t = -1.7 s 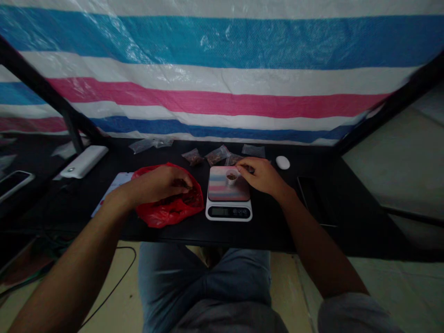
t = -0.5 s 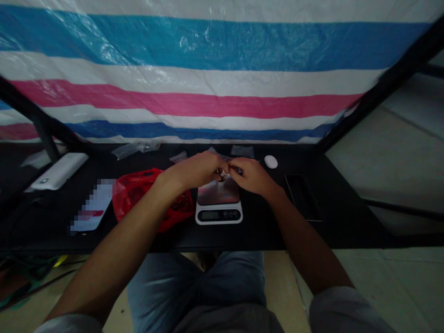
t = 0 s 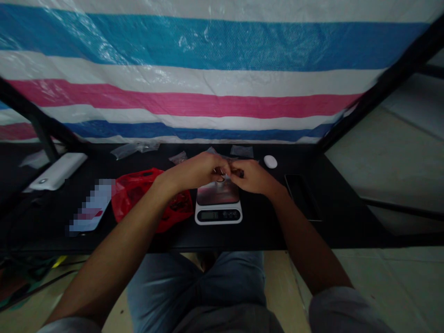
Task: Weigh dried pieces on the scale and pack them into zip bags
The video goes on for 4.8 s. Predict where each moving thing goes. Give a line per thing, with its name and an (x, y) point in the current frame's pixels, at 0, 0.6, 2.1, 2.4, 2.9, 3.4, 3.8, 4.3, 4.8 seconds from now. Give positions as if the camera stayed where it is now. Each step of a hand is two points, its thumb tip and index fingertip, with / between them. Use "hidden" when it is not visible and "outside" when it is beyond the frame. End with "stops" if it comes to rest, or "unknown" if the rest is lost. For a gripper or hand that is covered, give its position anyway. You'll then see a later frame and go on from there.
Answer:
red plastic bag: (148, 197) (148, 197) (148, 197) (148, 197) (148, 197) (148, 197) (146, 195) (145, 198) (136, 196)
left hand: (222, 178)/(230, 180) (223, 177)/(229, 179) (205, 176)/(207, 179) (203, 179)/(207, 182) (171, 169)/(172, 167) (142, 197)/(144, 195) (138, 193)/(140, 176) (158, 211)/(161, 212) (169, 208)/(180, 195)
right hand: (230, 175)/(229, 178) (230, 180)/(232, 183) (226, 170)/(223, 175) (225, 171)/(222, 175) (225, 171)/(222, 175) (221, 173)/(219, 178) stops

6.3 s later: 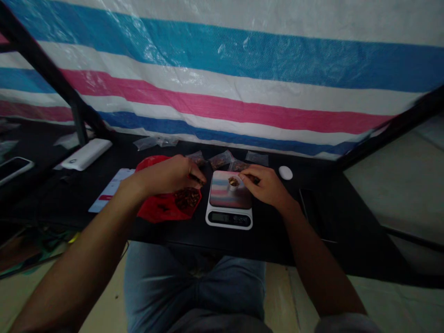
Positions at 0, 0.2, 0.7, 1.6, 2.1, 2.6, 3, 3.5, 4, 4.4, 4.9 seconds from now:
left hand: (199, 185)/(207, 186) (225, 179)/(232, 181) (232, 179)/(239, 185) (234, 182)/(237, 185) (233, 181)/(241, 183) (231, 179)/(239, 181) (231, 177)/(242, 171) (216, 180)/(224, 179) (231, 176)/(236, 173) (236, 177)/(247, 172) (241, 176)/(254, 161)
right hand: (241, 176)/(238, 180) (242, 175)/(239, 179) (244, 179)/(241, 181) (247, 197)/(246, 198) (247, 182)/(243, 182) (242, 178)/(238, 180) (244, 178)/(239, 178) (243, 180)/(239, 182) (239, 178)/(234, 178) (243, 174)/(239, 177) (247, 170)/(244, 174)

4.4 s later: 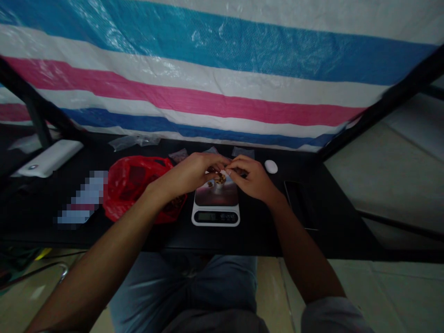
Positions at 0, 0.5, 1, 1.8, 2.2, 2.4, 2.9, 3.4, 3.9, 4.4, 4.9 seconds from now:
left hand: (220, 175)/(231, 169) (226, 173)/(238, 158) (213, 195)/(213, 187) (206, 185)/(209, 191) (213, 173)/(216, 178) (220, 173)/(224, 179) (220, 175)/(226, 181) (225, 168)/(228, 172) (226, 173)/(230, 171) (224, 166)/(224, 169) (209, 171)/(211, 175)
right hand: (227, 171)/(224, 174) (231, 166)/(229, 171) (230, 168)/(228, 172) (231, 169)/(228, 172) (230, 168)/(227, 172) (230, 169)/(228, 173) (230, 169)/(228, 173) (229, 198)/(227, 200) (230, 198)/(228, 202) (229, 198)/(227, 201) (223, 174)/(221, 177)

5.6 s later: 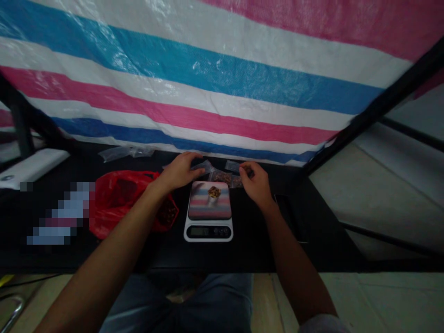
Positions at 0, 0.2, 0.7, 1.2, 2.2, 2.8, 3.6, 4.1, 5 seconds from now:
small white cup: (214, 196) (214, 196) (214, 196) (215, 194) (214, 191) (207, 188) (204, 189) (212, 188) hidden
small clear zip bag: (204, 168) (207, 167) (190, 176) (196, 193) (198, 193) (199, 190) (199, 192) (195, 191) (194, 191)
left hand: (205, 170)/(204, 159) (208, 172)/(209, 161) (195, 183)/(198, 164) (202, 204)/(206, 183) (209, 204)/(209, 178) (206, 202)/(201, 170) (207, 205)/(203, 173) (200, 197)/(199, 171) (207, 202)/(198, 170)
right hand: (241, 169)/(239, 168) (235, 173)/(231, 172) (228, 186)/(222, 180) (217, 202)/(214, 188) (212, 198)/(205, 186) (206, 199)/(210, 178) (207, 197)/(203, 179) (212, 198)/(206, 180) (207, 192)/(208, 195)

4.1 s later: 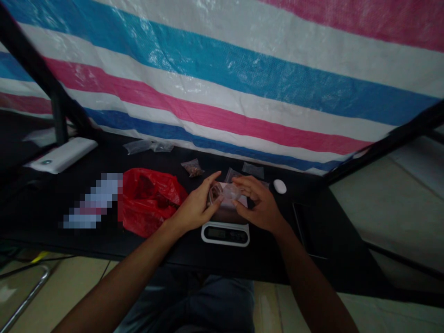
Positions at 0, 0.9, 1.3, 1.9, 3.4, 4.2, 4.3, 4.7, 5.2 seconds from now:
red plastic bag: (151, 200) (151, 200) (151, 200) (151, 200) (151, 200) (151, 200) (151, 200) (151, 200) (149, 209)
small clear zip bag: (219, 193) (218, 195) (222, 198) (223, 202) (224, 203) (215, 164) (211, 157) (209, 166) (209, 166)
left hand: (220, 199)/(221, 172) (229, 206)/(221, 171) (223, 192)/(229, 190) (223, 194)/(226, 196) (222, 195)/(224, 198) (209, 155)/(213, 156) (208, 154)/(211, 150) (178, 224)/(183, 212) (165, 198)/(156, 186)
right hand: (233, 202)/(230, 183) (231, 196)/(232, 199) (232, 194)/(231, 196) (229, 195)/(228, 199) (229, 196)/(228, 199) (243, 183)/(240, 184) (246, 182)/(242, 182) (233, 195)/(231, 199) (231, 196)/(229, 201)

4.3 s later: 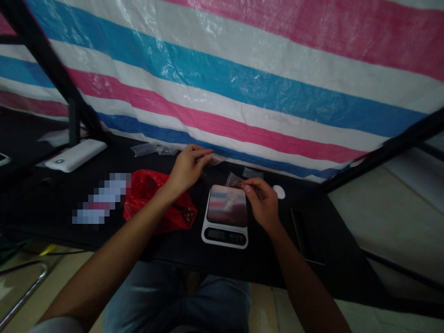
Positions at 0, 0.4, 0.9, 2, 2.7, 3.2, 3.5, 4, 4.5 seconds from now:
red plastic bag: (157, 201) (157, 201) (154, 208) (153, 213) (147, 214) (142, 219) (147, 213) stops
small clear zip bag: (213, 162) (211, 171) stops
left hand: (211, 159)/(213, 156) (179, 224)/(185, 214) (170, 198)/(161, 187) (156, 206)/(164, 195) (148, 199)/(165, 200) (156, 197)/(172, 191) (185, 178)/(190, 175) (189, 178)/(191, 179) (234, 192)/(239, 191)
right hand: (245, 187)/(242, 187) (233, 198)/(231, 202) (231, 199)/(229, 204) (201, 196)/(197, 198) (196, 196)/(189, 196) (190, 197)/(187, 198) (191, 203)/(192, 200) (231, 188)/(227, 187) (238, 199)/(233, 199)

